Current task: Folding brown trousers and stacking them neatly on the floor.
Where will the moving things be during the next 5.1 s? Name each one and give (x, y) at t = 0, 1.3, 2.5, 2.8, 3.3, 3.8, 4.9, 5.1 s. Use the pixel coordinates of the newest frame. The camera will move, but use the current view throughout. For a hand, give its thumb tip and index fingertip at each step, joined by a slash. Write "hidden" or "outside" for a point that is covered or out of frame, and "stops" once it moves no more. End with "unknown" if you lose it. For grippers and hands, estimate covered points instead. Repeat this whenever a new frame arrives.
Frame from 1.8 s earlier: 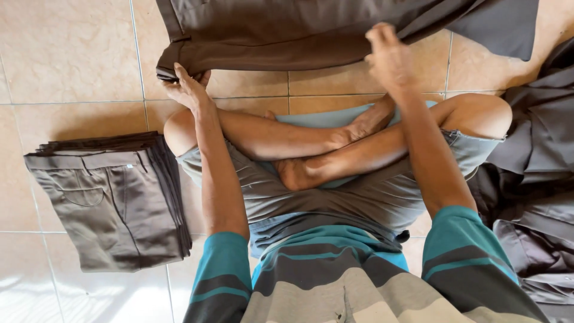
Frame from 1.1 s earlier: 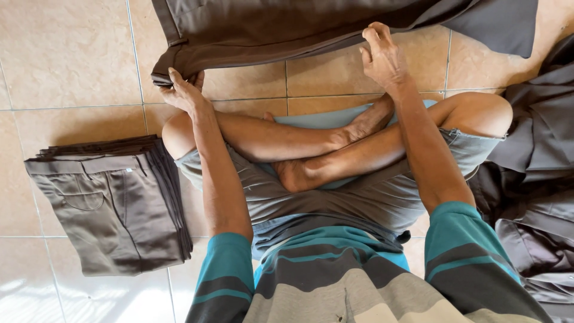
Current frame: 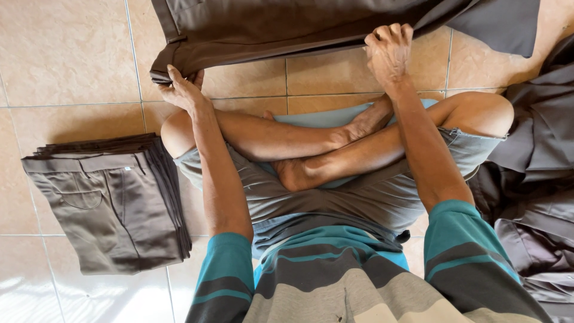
brown trousers: (305, 23) (285, 25) (303, 23) (281, 19) (272, 19) (273, 23) (272, 36) (270, 32)
left hand: (169, 67)/(163, 70) outside (247, 87)/(244, 62) (225, 87)/(220, 59) (224, 87)/(216, 59) (236, 81)/(230, 62) (249, 85)/(240, 75) (256, 82)/(240, 67)
right hand: (370, 48)/(371, 45) (357, 56)/(373, 48) (410, 63)/(398, 61) (420, 31)/(425, 43) (404, 32)/(419, 38) (400, 45)/(423, 41) (410, 57)/(426, 44) (404, 53)/(419, 52)

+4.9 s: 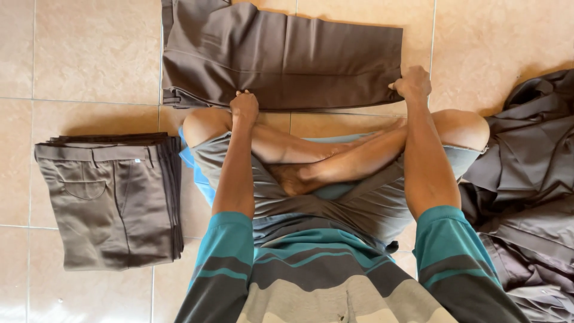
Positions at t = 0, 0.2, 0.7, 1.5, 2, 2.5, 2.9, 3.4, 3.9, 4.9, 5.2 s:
brown trousers: (278, 61) (277, 57) (278, 59) (282, 66) (279, 80) (284, 83) (282, 83) (278, 81) (260, 77) (293, 72) (298, 70)
left hand: (252, 102)/(246, 93) (260, 97)/(248, 83) (262, 86)/(240, 66) (270, 96)/(257, 78) (292, 107)/(295, 107) (294, 106)/(298, 105) (292, 109)/(297, 108) (292, 110)/(296, 108) (303, 111)/(301, 112) (312, 124)/(312, 99) (308, 118)/(307, 96)
right hand: (393, 88)/(406, 79) (388, 85)/(401, 85) (386, 74)/(394, 81) (390, 79)/(395, 86) (387, 82)/(395, 85) (392, 81)/(401, 82) (389, 87)/(400, 87) (389, 85)/(399, 85) unknown

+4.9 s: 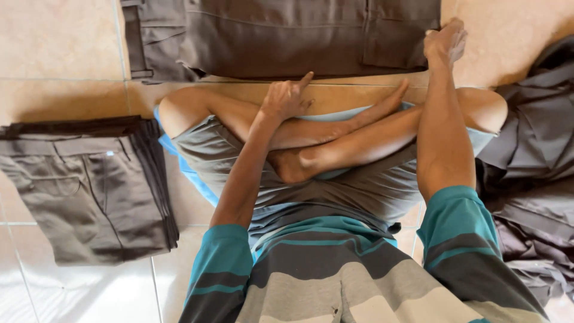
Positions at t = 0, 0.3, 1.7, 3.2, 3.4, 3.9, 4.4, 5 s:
brown trousers: (287, 34) (294, 35) (283, 26) (296, 15) (297, 16) (293, 19) (332, 21) (265, 17)
left hand: (311, 102)/(311, 72) (307, 95)/(305, 69) (283, 66)/(276, 58) (293, 40)/(288, 29) (293, 40)/(289, 27) (289, 52)/(290, 31) (325, 72)/(324, 57) (301, 79)/(307, 76)
right hand: (432, 34)/(447, 24) (382, 36)/(413, 26) (414, 37)/(424, 35) (423, 42)/(429, 41) (426, 38)/(429, 40) (422, 31)/(429, 36) outside (310, 18)/(312, 18)

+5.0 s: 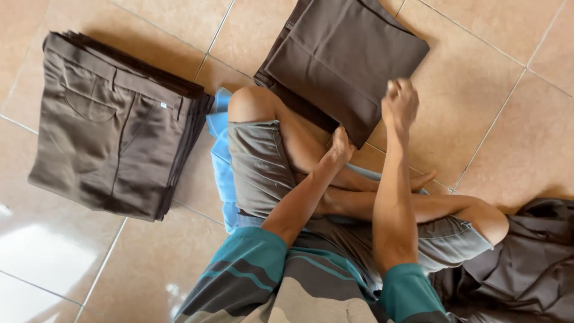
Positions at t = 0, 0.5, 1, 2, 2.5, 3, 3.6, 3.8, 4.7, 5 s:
brown trousers: (343, 65) (362, 71) (377, 81) (375, 87) (375, 80) (375, 80) (375, 80) (367, 85) (391, 89) (337, 71)
left hand: (346, 125)/(350, 125) (351, 118)/(348, 119) (312, 76)/(307, 82) (320, 84)/(334, 59) (335, 92)/(338, 69) (335, 91)/(336, 68) (335, 92)/(337, 69) (331, 91)/(332, 66) (366, 58)/(363, 49) unknown
right hand: (393, 84)/(393, 85) (405, 112)/(411, 116) (420, 119)/(415, 132) (398, 117)/(421, 115) (384, 97)/(400, 81) (367, 69)/(385, 46) (444, 83)/(449, 92) (408, 115)/(421, 129) (423, 94)/(418, 98) (440, 20)/(408, 35)

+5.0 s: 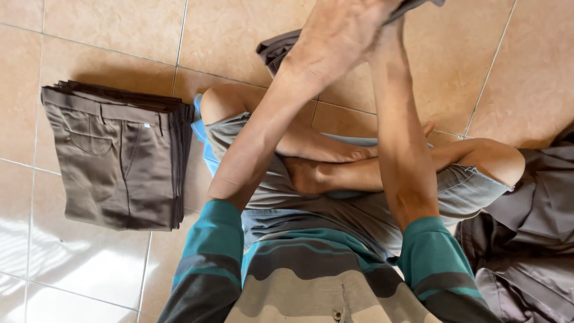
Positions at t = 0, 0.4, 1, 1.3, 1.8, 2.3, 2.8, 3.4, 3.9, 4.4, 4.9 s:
brown trousers: (285, 49) (333, 40) (342, 40) (344, 34) (343, 36) (354, 38) (359, 32) (354, 39) (353, 45) (346, 53) (346, 53)
right hand: outside (407, 63)/(399, 63) (380, 77)/(389, 77) (379, 78)/(393, 84) (386, 78)/(395, 85) (409, 74)/(433, 64) (375, 73)/(406, 56) (378, 72)/(408, 57) (414, 73)/(424, 74) (398, 75)/(408, 77) (384, 63)/(416, 47)

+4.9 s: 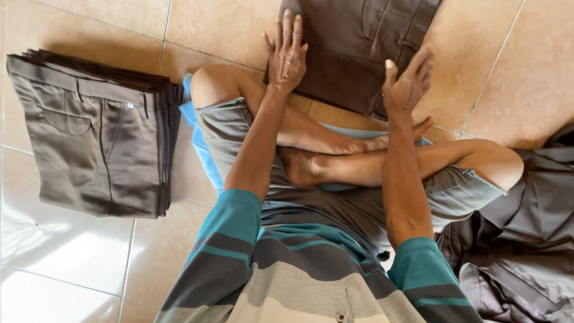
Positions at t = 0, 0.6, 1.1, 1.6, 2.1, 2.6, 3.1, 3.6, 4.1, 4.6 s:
left hand: (306, 48)/(299, 19) (318, 55)/(308, 25) (317, 53)/(306, 23) (313, 44)/(298, 19) (299, 38)/(295, 23) (295, 35)/(278, 29) (301, 37)/(295, 28) (296, 41)/(281, 33) stops
right hand: (390, 62)/(425, 47) (348, 75)/(371, 49) (399, 70)/(418, 71) (398, 66)/(423, 57) (401, 63)/(423, 64) (399, 63)/(417, 70) (392, 60)/(416, 61) (391, 59)/(418, 66) (395, 58)/(417, 68) (391, 62)/(416, 68)

